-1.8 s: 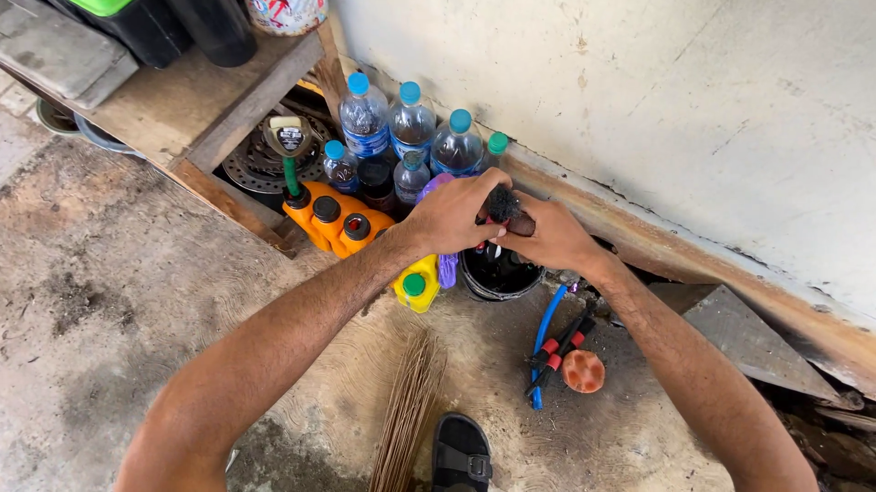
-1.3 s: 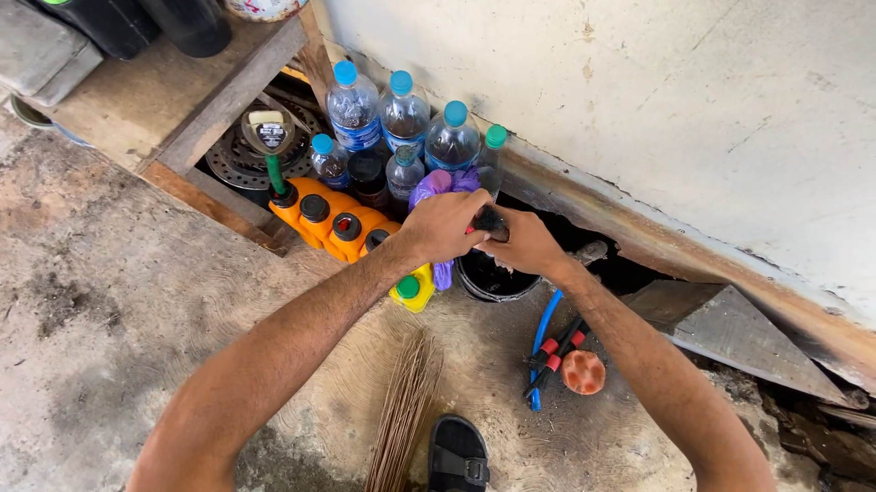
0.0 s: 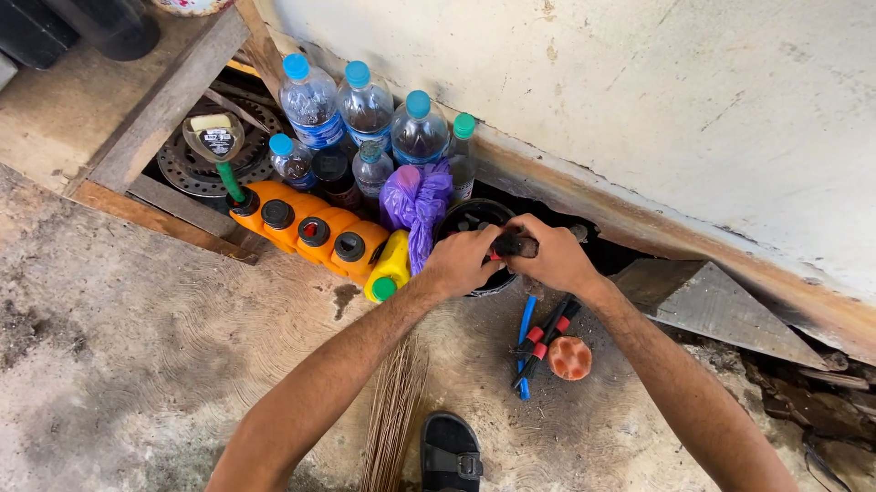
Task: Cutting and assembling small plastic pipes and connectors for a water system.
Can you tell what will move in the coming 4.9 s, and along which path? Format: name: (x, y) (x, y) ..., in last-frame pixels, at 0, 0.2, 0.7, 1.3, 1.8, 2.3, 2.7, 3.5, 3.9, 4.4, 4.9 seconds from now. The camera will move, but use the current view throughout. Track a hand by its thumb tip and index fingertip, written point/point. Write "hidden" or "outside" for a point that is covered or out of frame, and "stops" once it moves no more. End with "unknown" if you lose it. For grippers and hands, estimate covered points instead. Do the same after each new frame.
small brown rag: (527, 246) (528, 252) hidden hidden (559, 236) (567, 219) (547, 225) hidden hidden hidden hidden
left hand: (500, 266)/(496, 235) (497, 266)/(494, 243) (496, 275)/(496, 254) (497, 276)/(495, 252) (492, 267)/(490, 248) (474, 251)/(469, 236) (472, 240)/(467, 227) (528, 295)/(527, 274) (560, 383)/(564, 366) (554, 388)/(556, 380) (539, 381)/(540, 373)
right hand: (505, 261)/(509, 234) (504, 267)/(505, 230) (521, 265)/(521, 236) (524, 273)/(519, 227) (542, 262)/(538, 204) (560, 226)/(552, 202) (551, 225)/(542, 218) (577, 337)/(593, 319) (588, 417)/(601, 392) (579, 408)/(584, 407) (549, 386)/(567, 368)

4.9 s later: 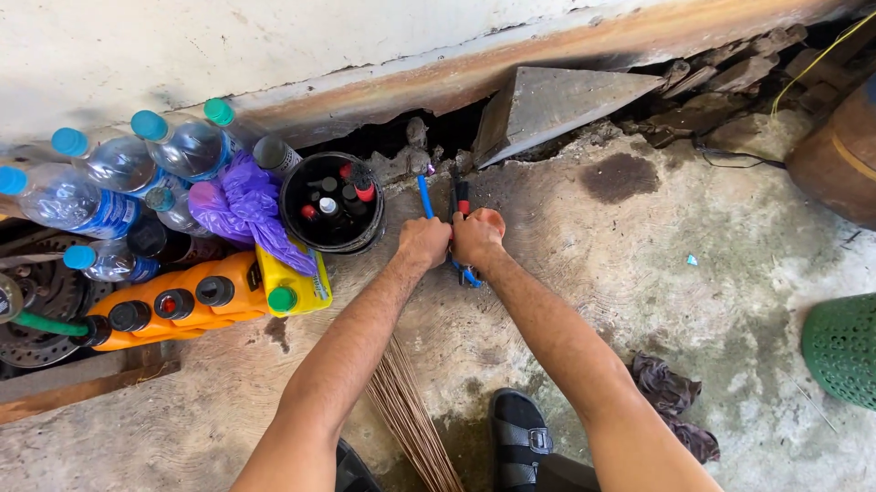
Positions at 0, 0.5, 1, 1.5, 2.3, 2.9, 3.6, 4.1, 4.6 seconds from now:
brush head with red collar and black bristles: (459, 223) (463, 213) (468, 202) (480, 171) (437, 157) (437, 165) (449, 138) (453, 138) (448, 152)
black plastic brush handle: hidden hidden hidden (440, 174) (400, 174) (402, 183) (391, 185) (404, 189) (403, 196)
small brown rag: hidden hidden (495, 242) (525, 194) hidden hidden hidden hidden hidden
left hand: (441, 249)/(439, 242) (442, 250)/(444, 241) (444, 205)/(456, 183) (426, 178)/(425, 159) (387, 192)/(369, 163) (390, 194)/(367, 179) (409, 198)/(385, 175) (398, 182)/(402, 210) (399, 198)/(405, 221)
right hand: (456, 246)/(462, 221) (459, 252)/(469, 226) (475, 224)/(476, 199) (498, 201)/(491, 168) (421, 190)/(436, 168) (422, 192)/(424, 174) (443, 153)/(430, 145) (450, 154)/(434, 140) (445, 164)/(430, 152)

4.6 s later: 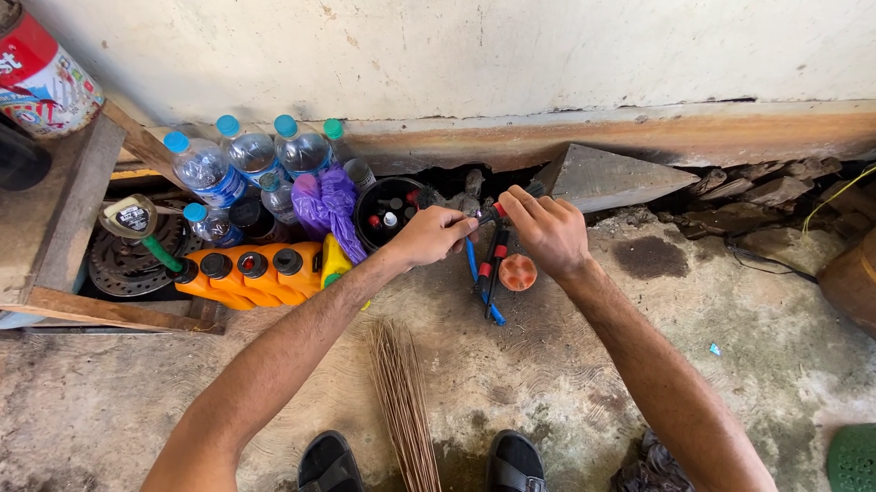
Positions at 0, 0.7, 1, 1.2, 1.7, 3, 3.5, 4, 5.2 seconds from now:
brush head with red collar and black bristles: (517, 200) (505, 252) (465, 310) (456, 312) (443, 314) (443, 314) (443, 314) (443, 314) (436, 312)
black plastic brush handle: (479, 221) (456, 235) (444, 254) (434, 258) (422, 242) (392, 228) (406, 250) (407, 234) (412, 286)
small brown rag: hidden hidden hidden hidden (458, 254) (411, 196) (423, 218) (449, 200) hidden
left hand: (476, 222)/(474, 242) (448, 238)/(452, 255) (442, 260)/(443, 269) (435, 267)/(433, 271) (427, 248)/(426, 246) (389, 243)/(385, 241) (406, 262)/(391, 260) (399, 247)/(394, 244) (411, 295)/(406, 292)
right hand: (516, 205)/(508, 193) (504, 257)/(505, 251) (466, 320)/(462, 312) (462, 324)/(457, 313) (460, 231)/(450, 240) (421, 158)/(408, 161) (403, 219)/(424, 231) (445, 168)/(443, 177) (444, 314)/(439, 307)

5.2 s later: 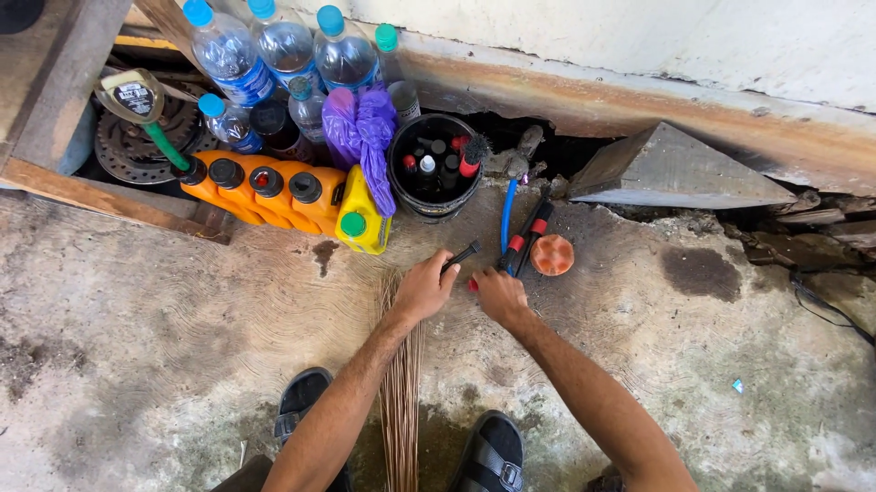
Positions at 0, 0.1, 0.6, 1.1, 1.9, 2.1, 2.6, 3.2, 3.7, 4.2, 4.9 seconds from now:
brush head with red collar and black bristles: (475, 284) (477, 274) (514, 229) (519, 230) (517, 240) (519, 243) (515, 242) (512, 237) (512, 241) (507, 242) (505, 239)
black plastic brush handle: (460, 256) (461, 253) (483, 237) (490, 235) (491, 239) (489, 243) (492, 242) (481, 237) stops
left hand: (457, 267)/(451, 260) (456, 265)/(452, 262) (477, 245)/(470, 246) (485, 244)/(473, 241) (467, 240)/(480, 232) (472, 244)/(476, 234) (487, 250)/(484, 236) (483, 248)/(477, 234) (478, 246)/(479, 230) (484, 248)/(476, 235) (480, 248)/(469, 235)
right hand: (483, 289)/(479, 279) (483, 280)/(479, 269) (517, 237)/(516, 216) (521, 238)/(524, 218) (522, 245)/(519, 233) (514, 261)/(522, 231) (515, 251)/(518, 234) (517, 261)/(522, 224) (516, 251)/(519, 232) stops

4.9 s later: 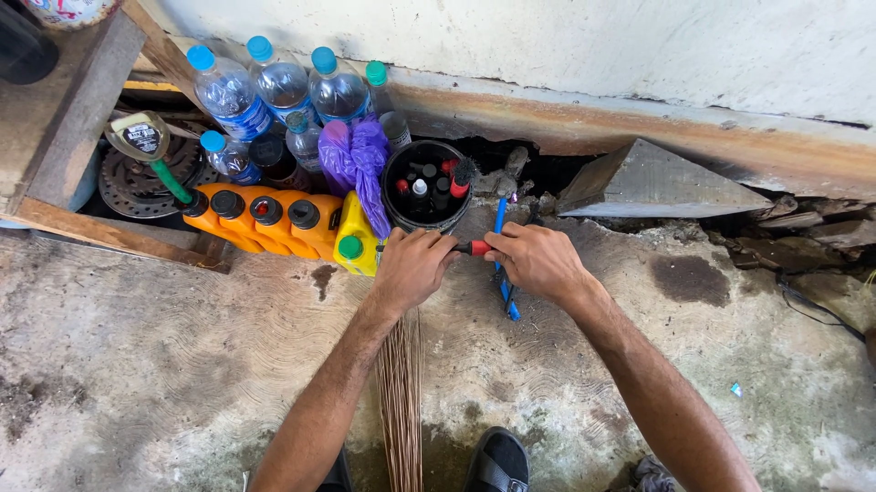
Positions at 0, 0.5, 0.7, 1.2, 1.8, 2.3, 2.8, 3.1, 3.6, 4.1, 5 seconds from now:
brush head with red collar and black bristles: (480, 247) (482, 253) (483, 257) (467, 237) (480, 214) (483, 198) (476, 186) (467, 197) (470, 203) (476, 204) (476, 212)
black plastic brush handle: (460, 247) (457, 252) (457, 255) (437, 239) (453, 241) (442, 227) (450, 204) hidden hidden hidden hidden
long black detailing brush with red collar: hidden hidden hidden (506, 262) (506, 262) (506, 262) (506, 262) hidden hidden hidden (533, 261)
small brown rag: hidden (512, 254) (513, 254) (520, 227) (500, 246) (497, 223) (491, 198) (475, 206) (476, 211) (488, 210) (561, 260)
left hand: (458, 258)/(449, 246) (448, 254)/(450, 239) (444, 256)/(449, 243) (438, 248)/(432, 230) (460, 247)/(471, 254) (457, 226)/(458, 214) (436, 205)/(435, 196) (444, 211)/(445, 195) (452, 209)/(459, 200) (458, 212)/(461, 199) (521, 299)/(520, 285)
right hand: (488, 256)/(489, 238) (483, 258)/(484, 252) (482, 260)/(481, 258) (494, 235)/(489, 221) (476, 227)/(463, 210) (474, 207)/(470, 202) (465, 195)/(469, 181) (452, 205)/(457, 193) (457, 210)/(466, 205) (469, 209)/(481, 200) (547, 260)/(554, 256)

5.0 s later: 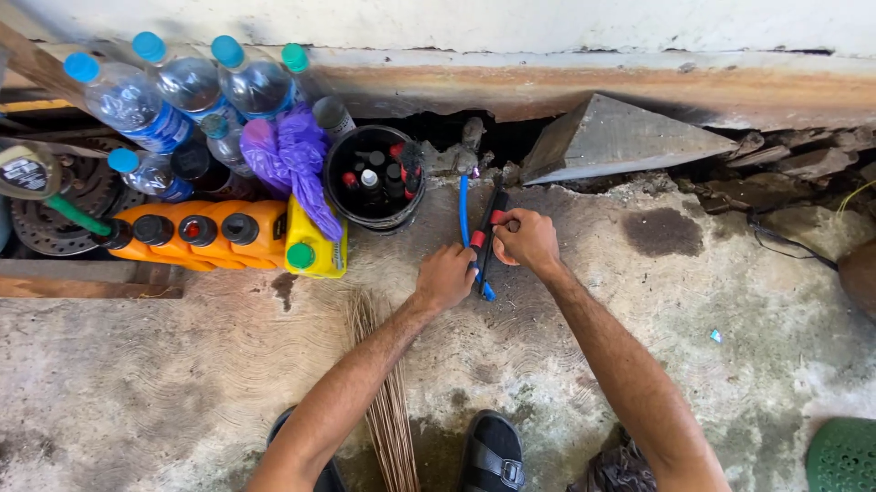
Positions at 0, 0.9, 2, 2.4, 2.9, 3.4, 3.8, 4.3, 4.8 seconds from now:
long black detailing brush with red collar: (480, 232) (482, 234) (514, 222) (514, 223) (490, 239) (454, 224) (453, 213) (458, 212) (419, 208)
small brown rag: (511, 225) (522, 229) (536, 192) (582, 154) (558, 158) (569, 155) (474, 210) (474, 197) (457, 207)
left hand: (475, 273)/(472, 258) (472, 257)/(460, 251) (498, 254)/(495, 258) (483, 255)/(476, 263) (485, 273)/(477, 257) (456, 249)/(448, 255) (452, 240)/(458, 225) (428, 248)/(442, 278) (422, 239)/(433, 212)
right hand: (496, 228)/(503, 222) (512, 230)/(515, 224) (512, 189)/(514, 190) (561, 142)/(557, 144) (564, 131)/(545, 153) (552, 135)/(565, 125) (435, 211)/(436, 204) (441, 186)/(456, 219) (421, 213)/(414, 208)

